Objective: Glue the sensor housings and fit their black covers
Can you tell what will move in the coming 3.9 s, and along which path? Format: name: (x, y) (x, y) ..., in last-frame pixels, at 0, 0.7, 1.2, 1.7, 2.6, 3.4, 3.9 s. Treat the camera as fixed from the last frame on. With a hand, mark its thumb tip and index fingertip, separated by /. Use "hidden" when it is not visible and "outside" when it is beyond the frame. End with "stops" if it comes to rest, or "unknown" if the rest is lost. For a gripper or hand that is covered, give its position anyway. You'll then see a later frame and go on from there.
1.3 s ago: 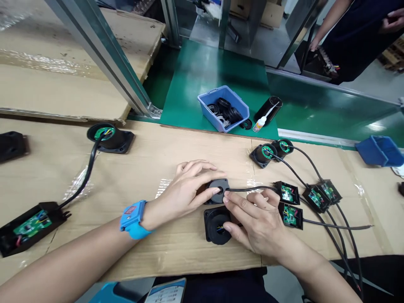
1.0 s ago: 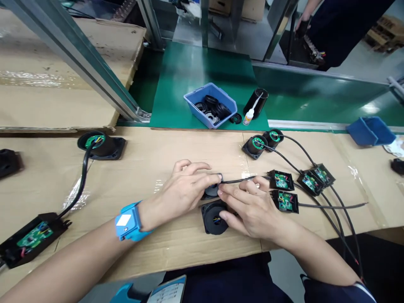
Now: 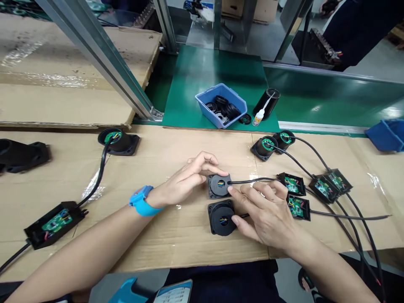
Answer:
left hand: (206, 179)/(217, 169) (205, 193)/(212, 193) (215, 192)/(220, 193) (233, 207)/(233, 189) (233, 207)/(226, 193) (235, 208)/(214, 208) (234, 208)/(214, 211)
right hand: (234, 212)/(231, 190) (233, 216)/(230, 188) (233, 219)/(233, 187) (239, 240)/(237, 232) (241, 258)/(237, 245) (249, 250)/(241, 247) (237, 252)/(251, 258)

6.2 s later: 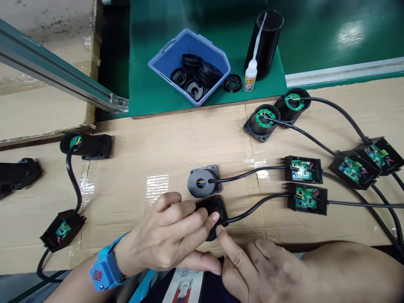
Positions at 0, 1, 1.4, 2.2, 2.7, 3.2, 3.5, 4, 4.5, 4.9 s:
black sensor housing with cable and circuit box: (203, 181) (203, 181) (203, 181) (203, 182) (201, 186) (231, 151) (271, 128) (313, 101) stops
black sensor housing with cable and circuit box: (213, 216) (210, 219) (213, 219) (207, 223) (207, 223) (221, 178) (258, 151) (289, 125) stops
black sensor housing with cable and circuit box: (86, 145) (86, 145) (86, 145) (86, 145) (86, 145) (86, 145) (86, 145) (86, 145) (72, 151) (35, 170)
left hand: (220, 267)/(215, 220) (207, 240)/(204, 236) (212, 242)/(205, 235) (204, 195)/(200, 186) (209, 257)/(176, 178) (219, 191)/(222, 150) (254, 168)/(269, 130) (246, 207)/(244, 148) (35, 284)/(28, 254) unknown
right hand: (229, 265)/(234, 258) (224, 270)/(234, 263) (223, 262)/(227, 258) (224, 266)/(226, 264) (272, 215)/(277, 167) (299, 212)/(316, 175) (327, 196)/(360, 173) (313, 205)/(324, 179) outside/(115, 296) outside/(104, 253)

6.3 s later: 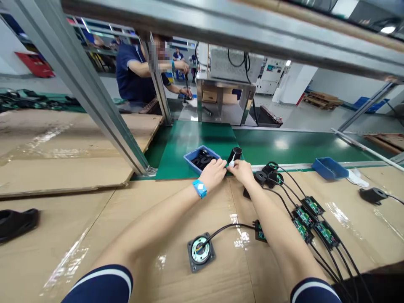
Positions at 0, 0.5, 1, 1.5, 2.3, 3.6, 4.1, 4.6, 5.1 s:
black sensor housing with cable and circuit box: (201, 252) (201, 252) (201, 254) (195, 262) (196, 269) (196, 272) (196, 275) (204, 270) (207, 273)
small white glue bottle: (232, 164) (246, 190) (241, 203) (239, 215) (228, 233) (226, 233) (227, 233) (226, 230) (221, 233)
black slotted disc cover: (210, 195) (200, 214) (190, 225) stops
left hand: (228, 179)/(228, 171) (203, 206)/(201, 210) (205, 276)/(203, 240) (197, 269)/(198, 242) (199, 274)/(202, 246) (199, 274)/(201, 246) (198, 281)/(199, 247) (202, 280)/(205, 238) (203, 283)/(207, 239)
right hand: (228, 165)/(230, 164) (243, 188)/(239, 188) (245, 195)/(244, 201) (239, 206)/(240, 214) (219, 237)/(224, 237) (217, 239)/(223, 238) (219, 238)/(224, 236) (219, 234)/(223, 235) (210, 239)/(220, 242)

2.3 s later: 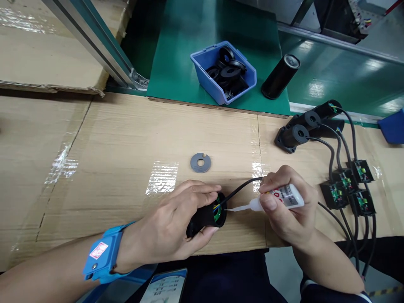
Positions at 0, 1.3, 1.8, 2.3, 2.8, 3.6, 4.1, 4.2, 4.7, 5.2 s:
black sensor housing with cable and circuit box: (209, 213) (208, 213) (208, 214) (218, 211) (220, 213) (219, 209) (219, 209) (219, 209) (221, 209) (220, 199)
small white glue bottle: (281, 199) (277, 199) (280, 199) (280, 195) (272, 197) (305, 137) (261, 93) (265, 92) stops
black slotted disc cover: (201, 162) (201, 162) (201, 162) (201, 162) (201, 162) (201, 163) (204, 160) (205, 160) (212, 200) (195, 187)
left hand: (214, 221)/(223, 198) (214, 221)/(221, 197) (213, 227)/(216, 195) (217, 225)/(226, 187) (218, 228)/(229, 188) (203, 189)/(207, 163) (202, 171)/(202, 163) (202, 171)/(203, 163) (223, 228)/(205, 208) (201, 204)/(200, 197)
right hand: (257, 199)/(262, 197) (252, 199)/(259, 198) (255, 198)/(261, 194) (259, 194)/(260, 194) (244, 200)/(254, 201) (306, 140)/(292, 137) (254, 85)/(257, 83) (255, 92)/(265, 80) (243, 199)/(245, 198) (246, 202)/(252, 201)

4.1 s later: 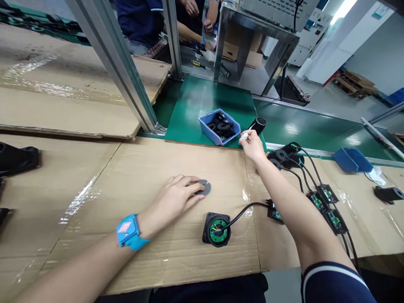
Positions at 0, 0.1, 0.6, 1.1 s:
black sensor housing with cable and circuit box: (217, 230) (217, 230) (218, 229) (217, 219)
black slotted disc cover: (203, 187) (204, 186) (211, 220) (199, 207)
left hand: (203, 195)/(203, 188) (203, 195)/(203, 188) (221, 241)/(207, 222) (205, 215)/(205, 209)
right hand: (239, 133)/(241, 132) (240, 137)/(245, 130) (235, 214)/(237, 214) (238, 216)/(243, 216)

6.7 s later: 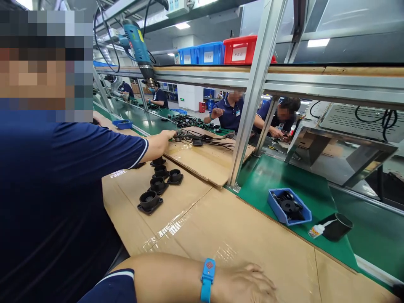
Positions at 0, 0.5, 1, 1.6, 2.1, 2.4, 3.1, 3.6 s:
left hand: outside outside outside/(290, 288) outside/(287, 293) outside outside/(283, 285) outside outside

